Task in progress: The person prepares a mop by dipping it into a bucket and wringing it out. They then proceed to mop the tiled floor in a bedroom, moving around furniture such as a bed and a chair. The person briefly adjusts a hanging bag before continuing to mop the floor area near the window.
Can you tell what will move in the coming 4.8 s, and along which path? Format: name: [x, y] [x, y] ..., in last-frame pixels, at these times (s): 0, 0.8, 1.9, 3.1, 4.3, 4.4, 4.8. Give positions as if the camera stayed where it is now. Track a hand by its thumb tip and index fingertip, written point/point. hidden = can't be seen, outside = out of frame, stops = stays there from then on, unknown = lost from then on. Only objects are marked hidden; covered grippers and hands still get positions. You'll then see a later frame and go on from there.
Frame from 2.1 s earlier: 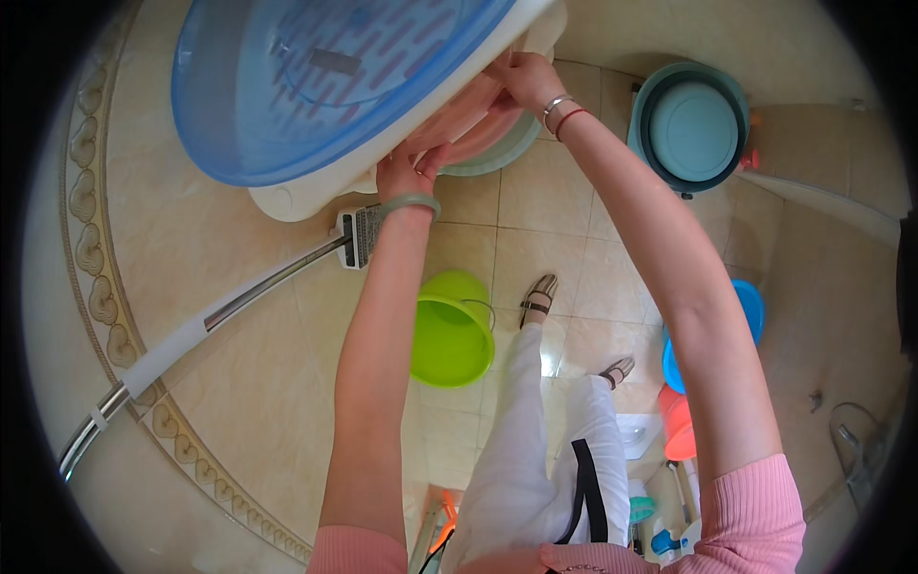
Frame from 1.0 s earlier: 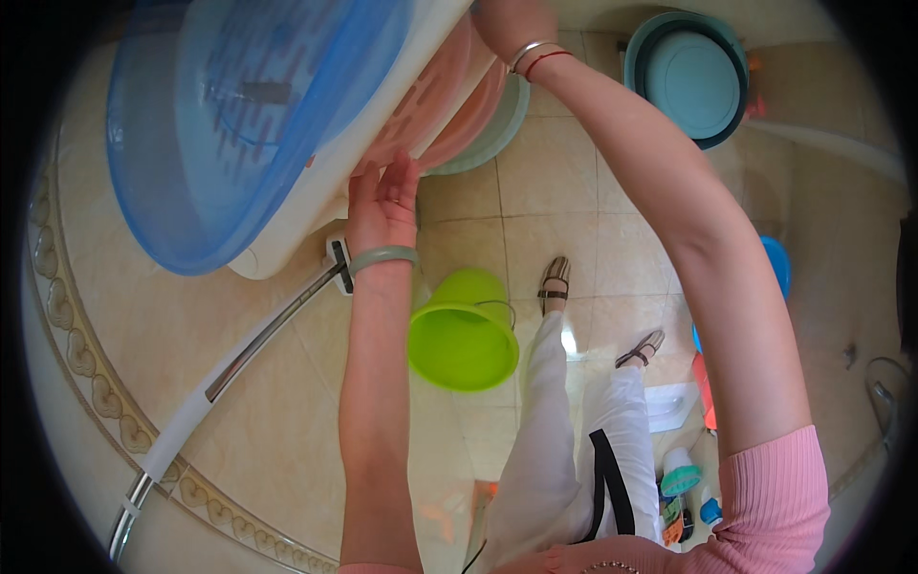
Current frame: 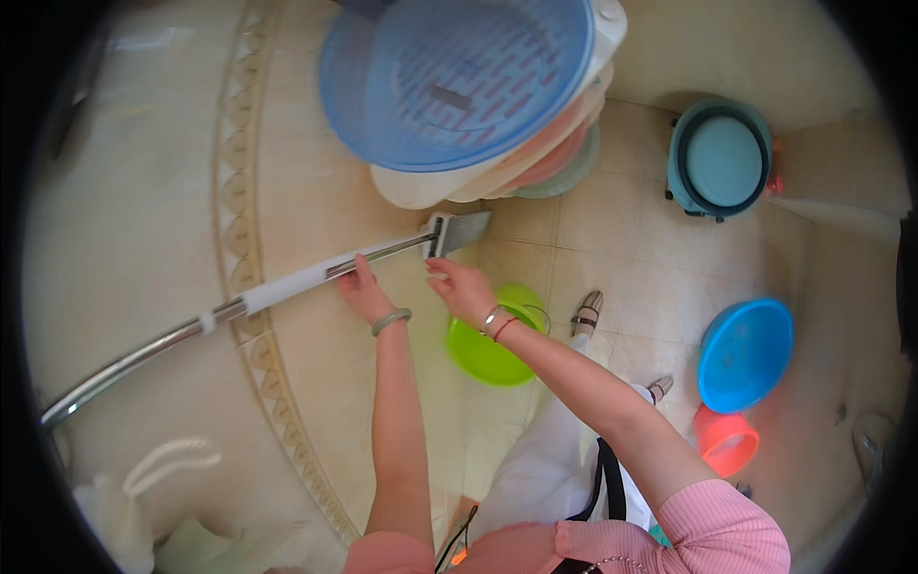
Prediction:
flat mop with steel and white handle: [284, 288] [263, 369] outside outside outside outside outside
left hand: [361, 256]/[351, 257] [390, 306]/[371, 296] [689, 573]/[700, 567] outside/[760, 572] outside outside outside
right hand: [430, 279]/[430, 264] [308, 367]/[302, 341] [703, 540]/[680, 527] [757, 520]/[758, 512] [746, 522]/[744, 520] stops

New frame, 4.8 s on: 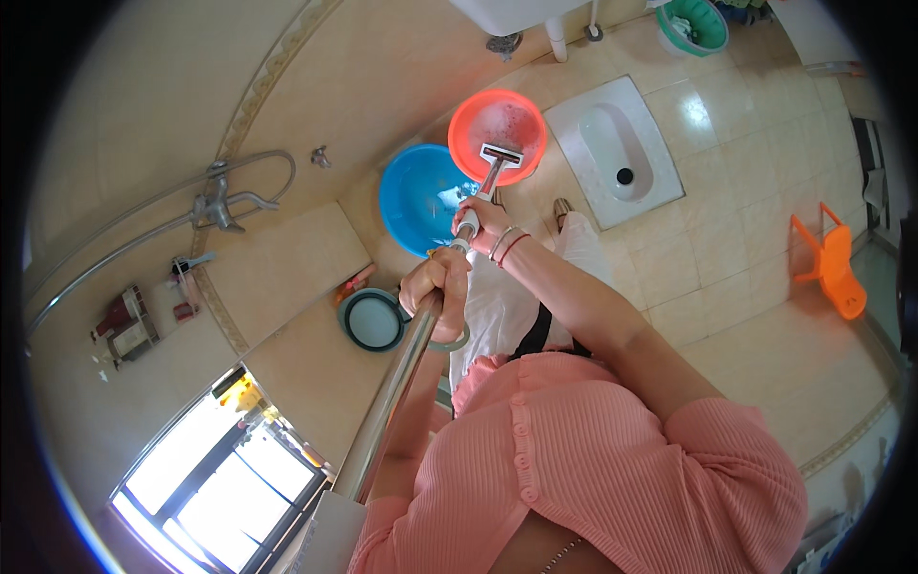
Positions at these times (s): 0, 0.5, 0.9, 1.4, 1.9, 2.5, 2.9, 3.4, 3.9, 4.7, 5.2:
flat mop with steel and white handle: [458, 247] [455, 248] [440, 249] [409, 235] [433, 238] [453, 207] [424, 217] [448, 208] [436, 219] [451, 212] [426, 229]
left hand: [451, 260]/[445, 292] [458, 264]/[437, 293] [427, 265]/[429, 288] [359, 233]/[375, 260] [382, 252]/[394, 270] [408, 251]/[403, 271] [391, 228]/[393, 253] [398, 230]/[401, 257] [399, 236]/[400, 259] [406, 247]/[391, 264] [392, 244]/[397, 265]
right hand: [460, 202]/[464, 204] [459, 202]/[463, 204] [447, 208]/[451, 209] [426, 196]/[431, 196] [454, 192]/[460, 193] [479, 168]/[483, 170] [441, 194]/[444, 201] [468, 180]/[472, 180] [454, 189]/[458, 193] [478, 175]/[480, 175] [441, 200]/[444, 205]

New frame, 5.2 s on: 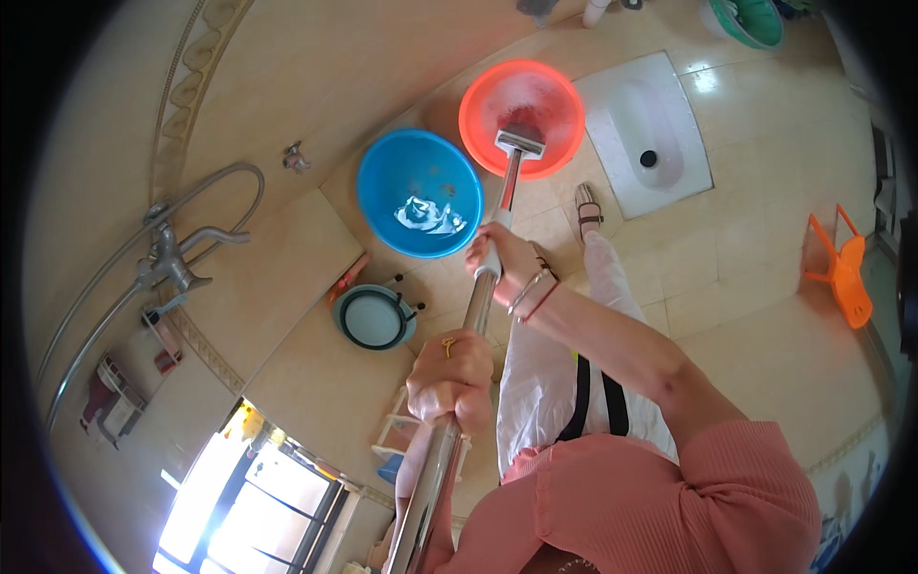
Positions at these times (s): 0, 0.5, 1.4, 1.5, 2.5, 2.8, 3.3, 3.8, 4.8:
flat mop with steel and white handle: [480, 300] [493, 269] [475, 305] [477, 312] [415, 425] [411, 423] [403, 411] [381, 411] [635, 385]
left hand: [467, 387]/[467, 398] [493, 374]/[474, 392] [464, 382]/[455, 392] [462, 380]/[454, 396] outside outside outside [299, 531]/[313, 534] outside/[516, 562]
right hand: [480, 228]/[485, 236] [495, 197]/[494, 202] [483, 228]/[488, 235] [483, 229]/[488, 235] [442, 265]/[446, 269] [442, 260]/[446, 266] [441, 255]/[444, 259] [445, 253]/[441, 261] [686, 206]/[689, 220]

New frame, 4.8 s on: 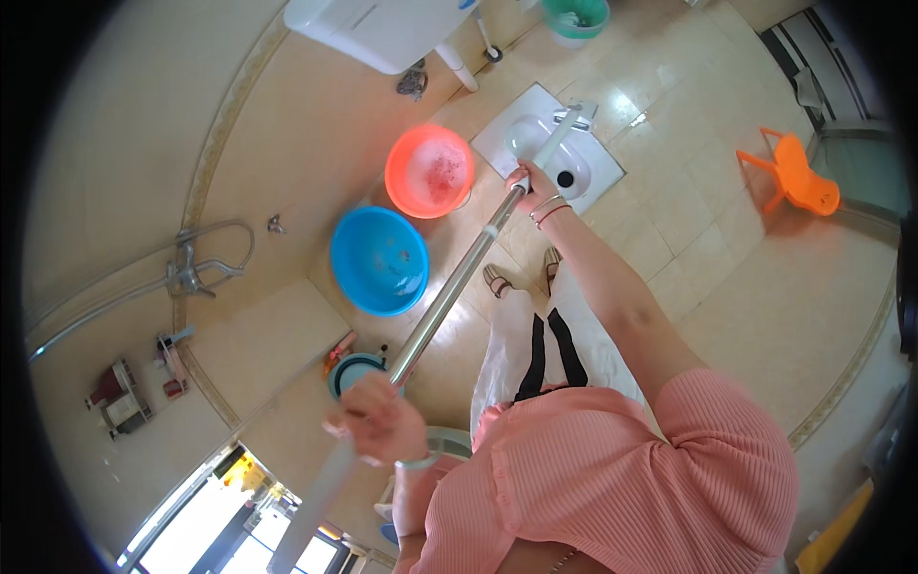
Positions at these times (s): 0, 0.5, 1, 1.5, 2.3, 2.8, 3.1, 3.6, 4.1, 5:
flat mop with steel and white handle: [470, 263] [492, 235] [574, 169] [750, 71] hidden hidden hidden hidden hidden hidden
left hand: [345, 429]/[369, 430] [468, 290]/[466, 305] [596, 168]/[575, 176] unknown
right hand: [518, 158]/[525, 166] [518, 163]/[517, 171] [597, 142]/[597, 147] [718, 83]/[706, 84] [791, 26]/[794, 30] unknown

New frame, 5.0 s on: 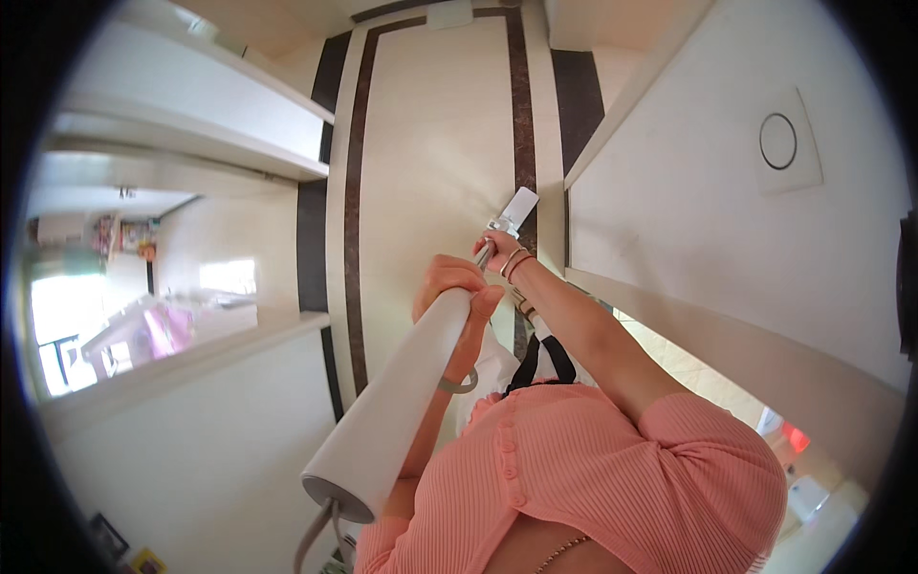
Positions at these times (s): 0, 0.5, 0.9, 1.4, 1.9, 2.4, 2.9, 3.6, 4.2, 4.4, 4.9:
flat mop with steel and white handle: [482, 260] [438, 208] [487, 107] [542, 12] [640, 4] [712, 9] [745, 18] [791, 37] [827, 72] [835, 87] [845, 96]
left hand: [498, 285]/[478, 285] [403, 249]/[378, 245] [466, 90]/[446, 76] outside outside outside [774, 15]/[766, 10] [817, 39]/[813, 37] [848, 72]/[844, 69] [852, 84]/[849, 81] unknown
right hand: [483, 231]/[484, 234] [470, 180]/[469, 185] [510, 114]/[512, 118] [560, 47]/[560, 48] [644, 42]/[642, 44] [706, 44]/[707, 44] [752, 46]/[752, 46] [792, 63]/[793, 64] [823, 91]/[825, 93] [827, 99]/[829, 101] [835, 107]/[837, 108]

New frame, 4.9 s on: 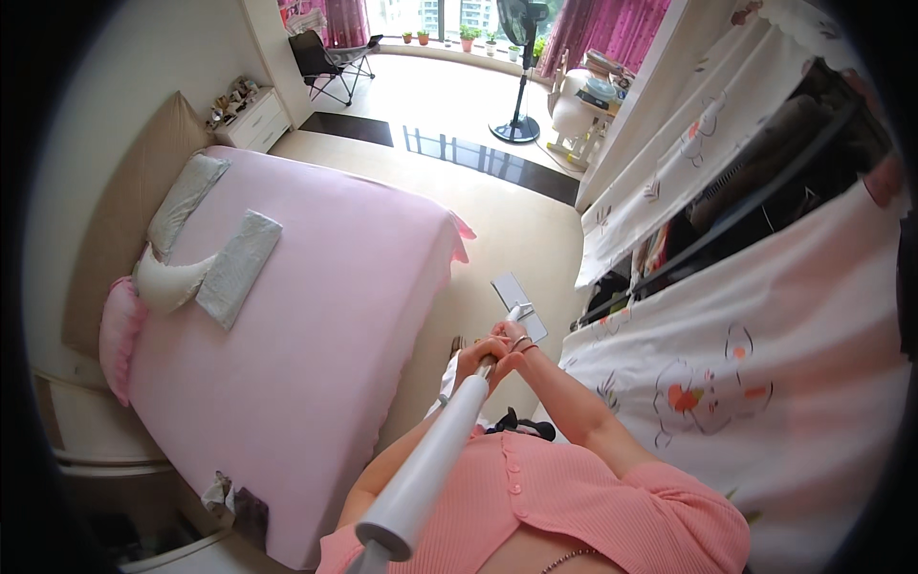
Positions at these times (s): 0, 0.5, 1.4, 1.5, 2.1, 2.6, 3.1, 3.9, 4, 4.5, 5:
flat mop with steel and white handle: [486, 366] [503, 213] [467, 89] [460, 80] [434, 45] [440, 30] [446, 15] [504, 16] [515, 18] [545, 28] [533, 26]
left hand: [517, 355]/[503, 365] [528, 161]/[519, 167] [481, 48]/[476, 52] [472, 39]/[468, 43] [447, 11]/[445, 14] outside/[449, 1] outside outside outside [544, 9]/[540, 8] [532, 7]/[529, 6]
right hand: [491, 324]/[496, 326] [508, 214]/[511, 213] [468, 100]/[471, 98] [465, 93]/[470, 90] [448, 61]/[449, 59] [450, 49]/[451, 47] [464, 32]/[465, 31] [517, 37]/[516, 36] [528, 39]/[526, 38] [559, 50]/[557, 49] [544, 48]/[544, 47]

